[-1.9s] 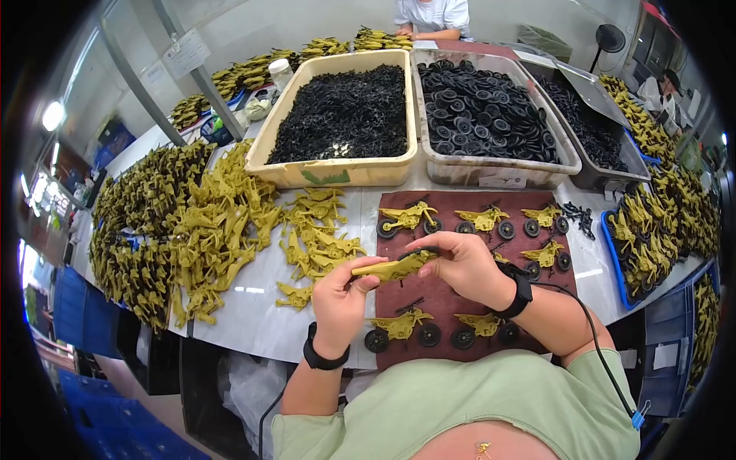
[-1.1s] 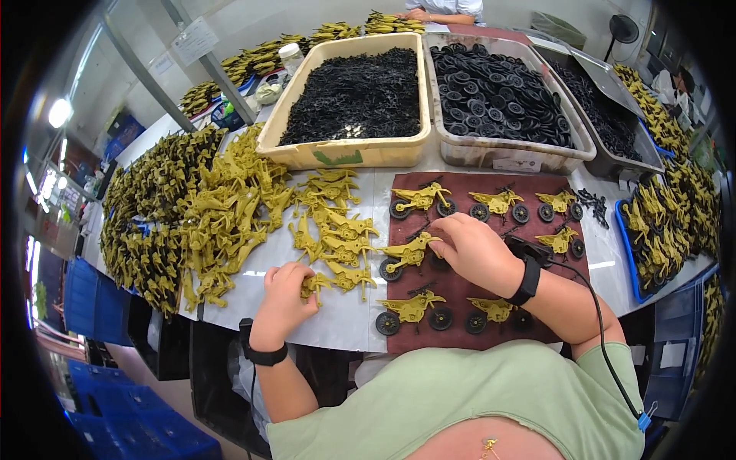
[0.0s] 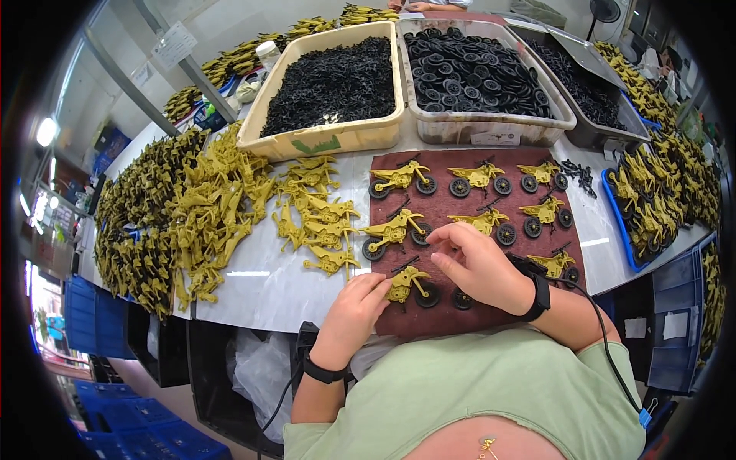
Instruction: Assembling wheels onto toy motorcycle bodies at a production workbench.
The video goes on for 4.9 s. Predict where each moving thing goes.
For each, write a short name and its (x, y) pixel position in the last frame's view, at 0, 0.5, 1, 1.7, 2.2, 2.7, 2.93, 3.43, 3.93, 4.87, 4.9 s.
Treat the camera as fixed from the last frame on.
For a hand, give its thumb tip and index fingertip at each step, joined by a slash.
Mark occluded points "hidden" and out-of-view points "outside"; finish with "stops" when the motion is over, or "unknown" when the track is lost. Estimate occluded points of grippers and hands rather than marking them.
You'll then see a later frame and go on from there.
yellow toy motorcycle: (401, 285) (401, 285) (413, 282) (418, 280) (438, 271) (417, 270) (408, 274) (393, 298) (388, 288) (400, 304) (400, 304)
left hand: (387, 305)/(390, 282) (392, 304)/(397, 280) (405, 306)/(406, 277) (403, 304)/(402, 280) (418, 303)/(416, 275) (402, 300)/(415, 277) (400, 300)/(395, 269) (373, 303)/(373, 288) (382, 312)/(376, 274) (392, 317)/(394, 288) (392, 317)/(393, 288)
right hand: (436, 260)/(432, 241) (445, 250)/(437, 238) (424, 298)/(417, 265) (430, 312)/(435, 275) (433, 303)/(443, 303) (449, 305)/(477, 243) (434, 280)/(426, 254) (419, 301)/(413, 275) (405, 280)/(408, 265) (424, 318)/(408, 293) (423, 318)/(408, 293)

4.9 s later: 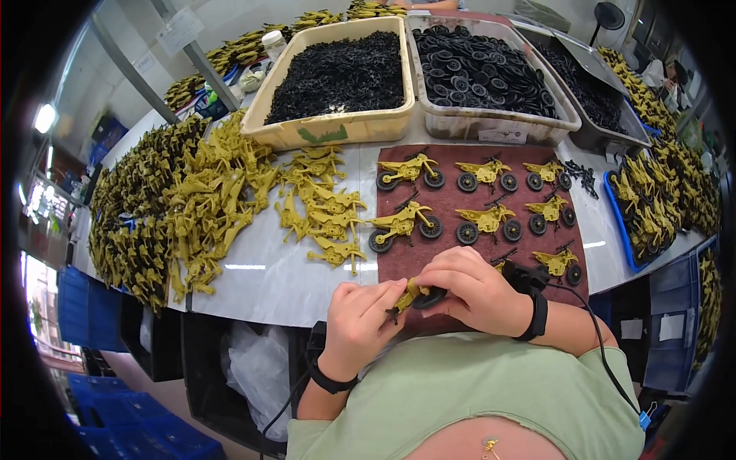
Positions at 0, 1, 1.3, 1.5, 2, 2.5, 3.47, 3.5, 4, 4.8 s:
yellow toy motorcycle: (409, 297) (422, 317) (424, 320) (404, 312) (405, 311) (403, 280) (402, 288) (403, 289) (431, 278) (431, 278)
left hand: (399, 311)/(403, 281) (422, 320)/(415, 302) (419, 324)/(417, 309) (419, 325)/(401, 296) (417, 323)/(406, 293) (406, 295)/(410, 278) (324, 270)/(333, 247) (326, 269)/(337, 247) (339, 276)/(351, 242) (478, 294)/(490, 268)
right hand: (432, 312)/(420, 285) (433, 330)/(423, 308) (434, 342)/(426, 316) (425, 335)/(419, 293) (422, 323)/(420, 302) (427, 283)/(412, 264) (430, 282)/(431, 250) (432, 279)/(434, 248) (524, 241)/(523, 223) (552, 253)/(549, 244)

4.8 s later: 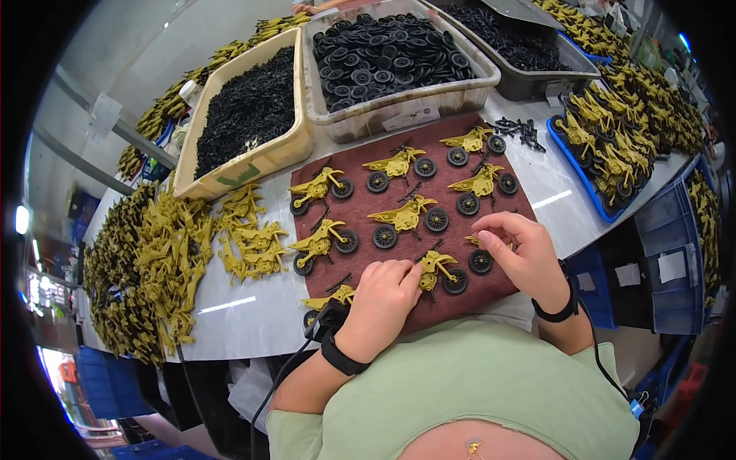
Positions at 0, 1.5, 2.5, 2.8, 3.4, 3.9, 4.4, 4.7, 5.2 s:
yellow toy motorcycle: (430, 271) (446, 281) (445, 277) (421, 268) (418, 283) (419, 285) (423, 279) stops
yellow plastic body half: (259, 266) (259, 266) (259, 266) (259, 266) (259, 266) (259, 266) (268, 261) (323, 234) hidden
left hand: (416, 294)/(421, 266) (433, 303)/(441, 280) (432, 298)/(430, 277) (406, 290)/(425, 278) (404, 300)/(403, 276) (360, 282)/(357, 266) (265, 277)/(265, 253) (322, 263)/(316, 230) (401, 239)/(403, 211)
right hand: (482, 238)/(478, 226) (457, 292)/(449, 260) (453, 284)/(446, 261) (464, 257)/(457, 222) (440, 296)/(436, 263) (431, 275)/(440, 243) (442, 263)/(444, 232) (476, 233)/(475, 214) (501, 231)/(497, 223)

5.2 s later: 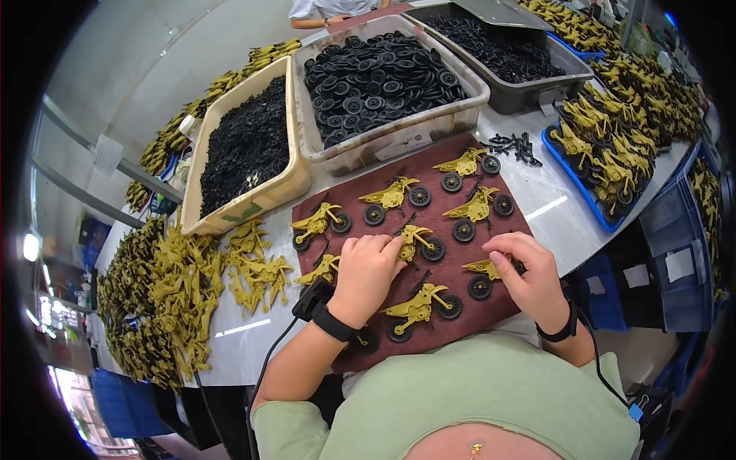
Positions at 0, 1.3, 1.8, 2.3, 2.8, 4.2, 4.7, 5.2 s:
yellow toy motorcycle: (408, 243) (440, 286) (441, 282) (447, 283) (432, 290) (389, 264) stops
yellow plastic body half: hidden hidden hidden hidden hidden (281, 269) (307, 236) (409, 194)
left hand: (401, 267)/(401, 240) (430, 309)/(424, 285) (433, 309)/(423, 289) (430, 314)/(425, 289) (416, 316)/(417, 292) (276, 277)/(279, 259) (308, 246)/(303, 220) (390, 220)/(389, 192)
right hand: (495, 257)/(491, 250) (451, 287)/(445, 269) (448, 306)/(464, 264) (441, 301)/(451, 302) (508, 331)/(501, 239) (404, 247)/(418, 232) (398, 232)/(397, 221) (433, 192)/(432, 168)

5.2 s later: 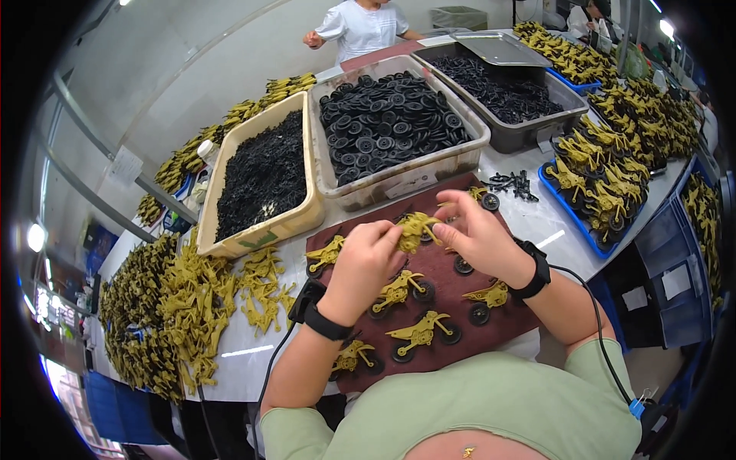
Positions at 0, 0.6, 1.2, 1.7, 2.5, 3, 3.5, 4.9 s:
yellow toy motorcycle: (401, 230) (401, 230) (401, 231) (429, 232) (449, 235) (450, 242) (448, 246) (389, 231)
left hand: (398, 253)/(398, 228) (396, 246)/(394, 226) (392, 249)/(392, 230) (413, 253)/(418, 233) (433, 261)/(446, 237) (437, 260)/(434, 234) (432, 262)/(435, 239) (307, 309)/(287, 305)
right hand: (437, 228)/(437, 206) (512, 194)/(510, 182) (513, 199)/(509, 191) (473, 236)/(469, 199) (467, 239)/(459, 208) (467, 246)/(460, 223) (463, 254)/(453, 236) (496, 208)/(489, 204)

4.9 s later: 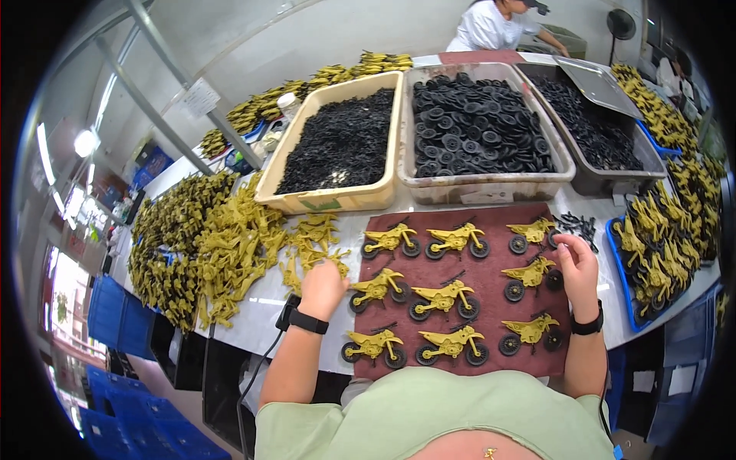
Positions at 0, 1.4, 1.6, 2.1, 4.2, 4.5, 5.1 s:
yellow toy motorcycle: (534, 231) (534, 231) (534, 231) (536, 230) (554, 238) (550, 249) (537, 263)
left hand: (348, 283)/(330, 273) (522, 241)/(524, 226) (521, 244)/(523, 230) (521, 243)/(522, 233) (535, 259)/(548, 239) (538, 264)/(556, 218) (522, 264)/(526, 241)
right hand: (560, 247)/(555, 240) (583, 239)/(579, 231) (582, 239)/(579, 231) (581, 240)/(578, 232) (570, 249)/(566, 226) (558, 258)/(554, 236) (543, 271)/(541, 249)

